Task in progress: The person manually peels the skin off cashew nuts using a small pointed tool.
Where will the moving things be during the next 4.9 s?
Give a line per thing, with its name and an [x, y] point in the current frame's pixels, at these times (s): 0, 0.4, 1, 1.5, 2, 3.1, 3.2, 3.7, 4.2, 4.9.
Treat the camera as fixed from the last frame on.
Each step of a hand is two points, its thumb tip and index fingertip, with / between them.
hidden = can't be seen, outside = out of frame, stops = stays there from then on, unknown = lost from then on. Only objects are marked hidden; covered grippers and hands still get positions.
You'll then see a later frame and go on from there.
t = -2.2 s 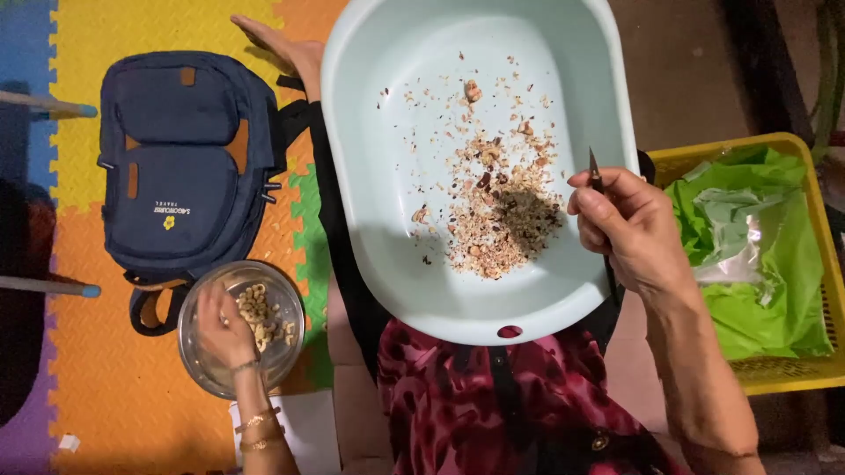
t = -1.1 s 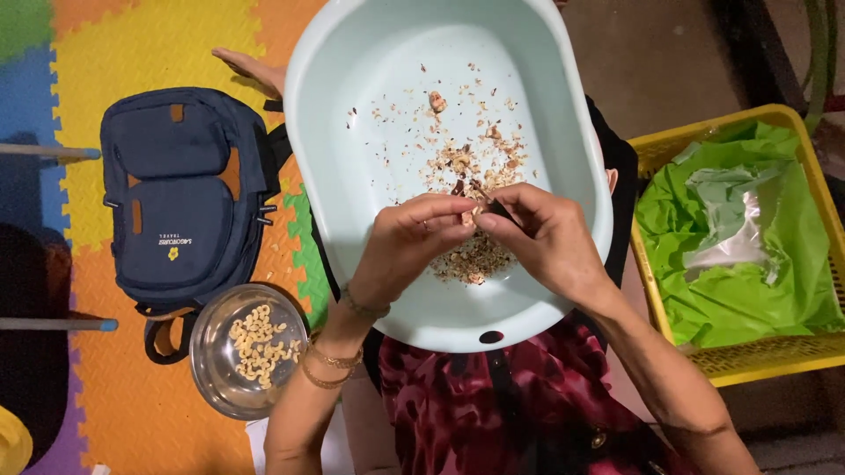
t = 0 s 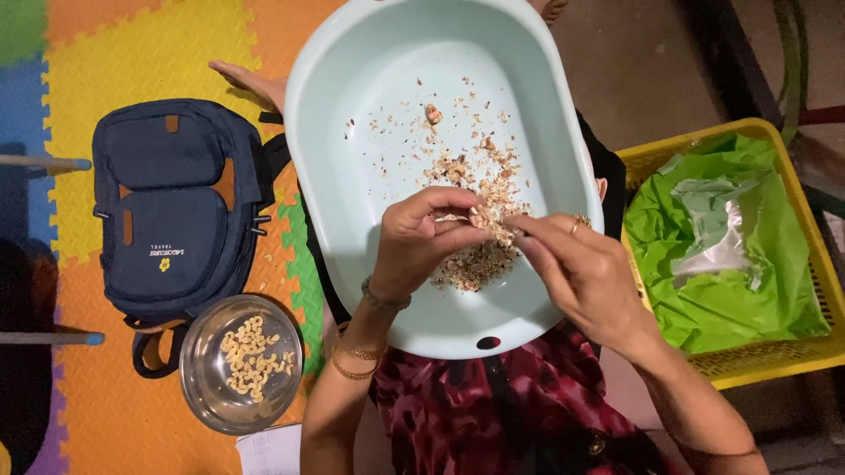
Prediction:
small black-handled peeling knife: [515, 231] [510, 230] [508, 228] [513, 232] [518, 231] [555, 212] [557, 208] [544, 202] [516, 224] [512, 228]
cashew nut: [478, 216] [483, 216] [483, 216] [479, 222] [497, 228] [481, 165] [480, 161] [505, 212] [492, 217] [494, 224]
left hand: [483, 237]/[476, 204] [485, 232]/[477, 198] [487, 236]/[479, 199] [475, 240]/[477, 205] [483, 240]/[483, 224] [456, 161]/[458, 156] [474, 168]/[476, 160] [499, 231]/[511, 201] [490, 234]/[496, 200] [493, 239]/[497, 206]
right hand: [526, 241]/[512, 222] [524, 239]/[516, 221] [522, 237]/[507, 224] [525, 237]/[502, 222] [514, 236]/[497, 217] [537, 216]/[534, 198] [539, 212]/[538, 191] [522, 213]/[525, 198] [530, 235]/[514, 223] [521, 237]/[509, 221]

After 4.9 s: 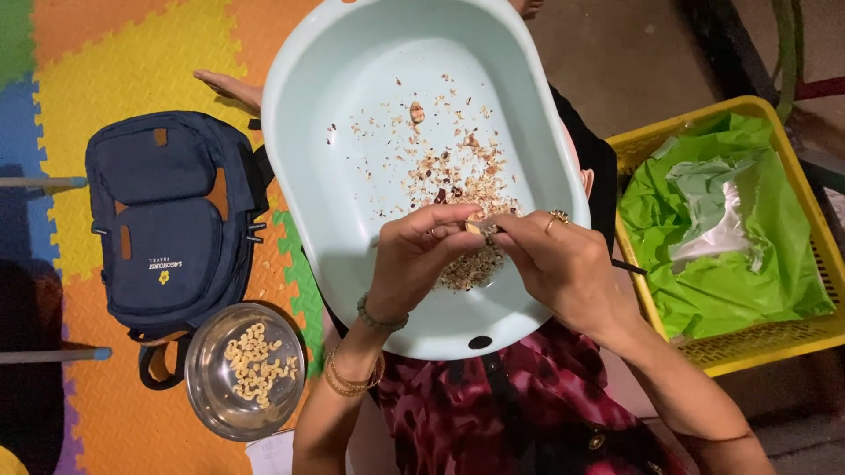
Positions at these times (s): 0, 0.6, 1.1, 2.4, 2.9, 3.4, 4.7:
small black-handled peeling knife: [494, 228] [503, 213] [483, 236] [505, 238] [486, 236] [480, 241] [484, 229]
left hand: [475, 241]/[477, 207] [466, 250]/[468, 218] [458, 244]/[461, 215] [471, 251]/[470, 227] [455, 235]/[463, 218] [458, 233]/[464, 212] [455, 226]/[463, 210]
right hand: [503, 237]/[489, 222] [510, 219]/[496, 216] [496, 243]/[478, 235] [486, 242]/[478, 238] [499, 245]/[479, 236] [494, 249]/[475, 238] [498, 237]/[476, 221]

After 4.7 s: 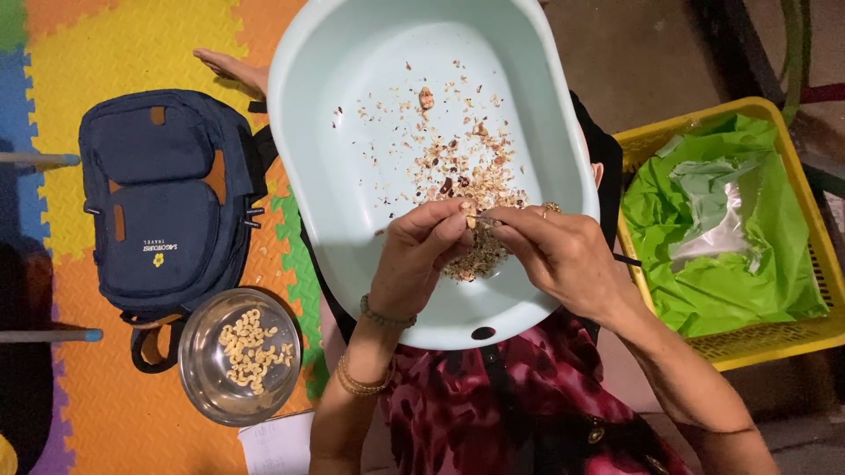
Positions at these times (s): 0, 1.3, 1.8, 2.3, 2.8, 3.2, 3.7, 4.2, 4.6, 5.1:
small black-handled peeling knife: [491, 222] [517, 223] [523, 215] [490, 226] [487, 220] [483, 219] [499, 218] [489, 229] [498, 228] [497, 231]
left hand: [460, 218]/[468, 203] [474, 222]/[476, 209] [473, 235]/[480, 211] [464, 230]/[469, 210] [458, 229]/[463, 213] [467, 232]/[463, 216] [454, 224]/[463, 211] [460, 228]/[464, 217] stops
right hand: [505, 231]/[483, 214] [489, 227]/[485, 212] [495, 222]/[491, 215] [499, 229]/[485, 223] [500, 222]/[488, 211] [502, 219]/[489, 214] [506, 226]/[494, 210] [498, 229]/[492, 226] [505, 229]/[496, 219] [505, 234]/[499, 224]

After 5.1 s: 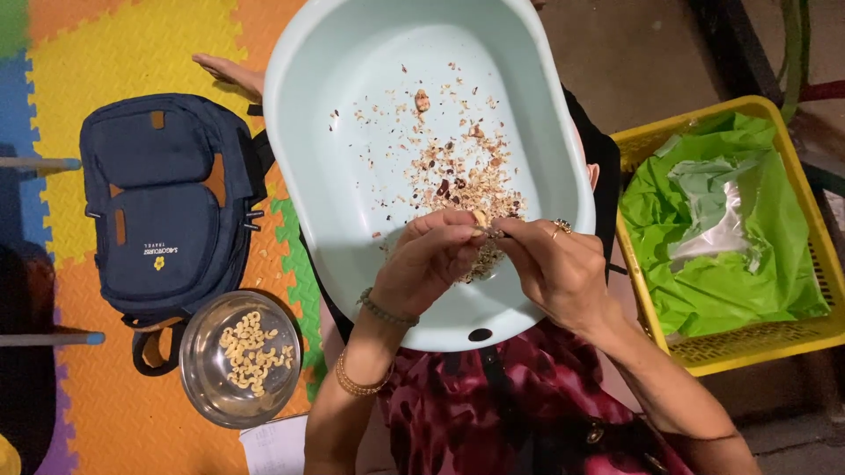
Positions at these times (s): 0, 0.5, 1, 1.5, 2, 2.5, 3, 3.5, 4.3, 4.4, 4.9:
small black-handled peeling knife: [496, 232] [527, 223] [520, 211] [497, 225] [499, 228] [511, 215] [497, 232] [505, 219] [518, 234] [516, 233] [503, 220]
cashew nut: [481, 220] [495, 236] [481, 212] [483, 213] [483, 217] [482, 225] [483, 221] [485, 232] [481, 233] [484, 229] [457, 214]
left hand: [462, 226]/[471, 220] [476, 237]/[492, 236] [470, 224]/[483, 207] [474, 224]/[482, 204] [474, 233]/[483, 215] [472, 237]/[488, 228] [477, 236]/[482, 222] [484, 245]/[493, 236] [476, 229]/[481, 221] [478, 232]/[481, 221] [469, 223]/[471, 206]
right hand: [504, 235]/[499, 225] [509, 236]/[496, 217] [526, 222]/[512, 200] [509, 229]/[498, 215] [506, 232]/[495, 220] [522, 224]/[504, 213] [507, 239]/[498, 227] [517, 225]/[501, 217] [498, 230]/[489, 216] [496, 230]/[487, 216] [507, 227]/[497, 205]

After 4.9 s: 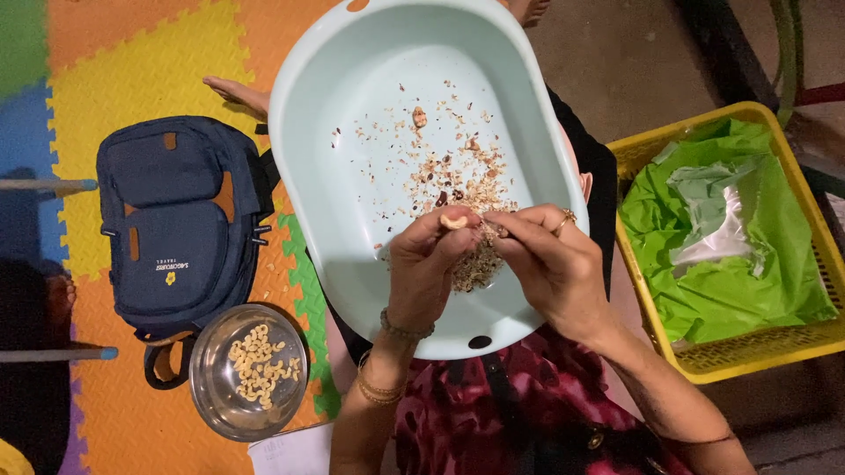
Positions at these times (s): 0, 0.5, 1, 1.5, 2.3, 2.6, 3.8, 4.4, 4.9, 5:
small black-handled peeling knife: [496, 228] [491, 224] [487, 244] [490, 240] [500, 239] [499, 238] [489, 230] [497, 235] [503, 231] [497, 233]
cashew nut: [453, 223] [463, 227] [468, 233] [474, 240] [482, 230] stops
left hand: [464, 231]/[467, 214] [472, 241]/[468, 227] [468, 242]/[475, 235] [474, 259]/[480, 256] [477, 235]/[484, 232] [475, 237]/[483, 226] [475, 234]/[473, 223] [473, 235]/[480, 230] [482, 241]/[487, 234] [477, 236]/[483, 228]
right hand: [502, 235]/[491, 214] [499, 234]/[482, 214] [500, 253]/[484, 236] [501, 240]/[494, 232] [513, 247]/[498, 234] [514, 242]/[501, 229] [498, 235]/[487, 221] [510, 245]/[494, 231] stops

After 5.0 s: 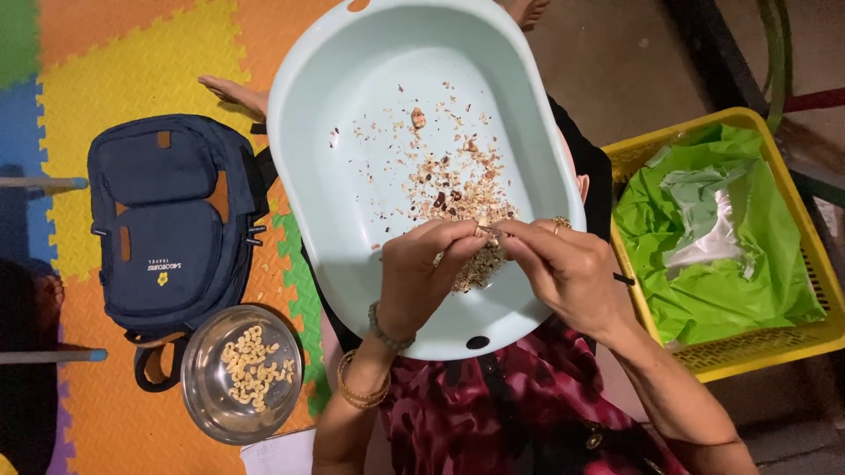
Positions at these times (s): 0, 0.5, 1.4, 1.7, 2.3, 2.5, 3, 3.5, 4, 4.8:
small black-handled peeling knife: [496, 232] [495, 229] [520, 226] [503, 237] [491, 236] [493, 216] [485, 238] [483, 240] [512, 227] [522, 237]
cashew nut: [482, 231] [480, 228] [489, 230] [477, 229] [473, 230] [477, 229] [464, 230] [465, 233] [477, 228] [473, 242]
left hand: [477, 235]/[484, 227] [477, 239]/[483, 228] [479, 242]/[483, 231] [472, 236]/[466, 228] [473, 233]/[467, 230] [469, 239]/[467, 234] [459, 236]/[454, 229] [461, 240]/[456, 233] [467, 243]/[465, 235] [471, 251]/[471, 231]
right hand: [511, 242]/[496, 228] [501, 229]/[490, 219] [505, 242]/[499, 220] [509, 245]/[497, 224] [501, 243]/[490, 225] [501, 220]/[485, 207] [489, 249]/[475, 227] [485, 244]/[473, 226] [486, 237]/[473, 216] [492, 254]/[480, 238]

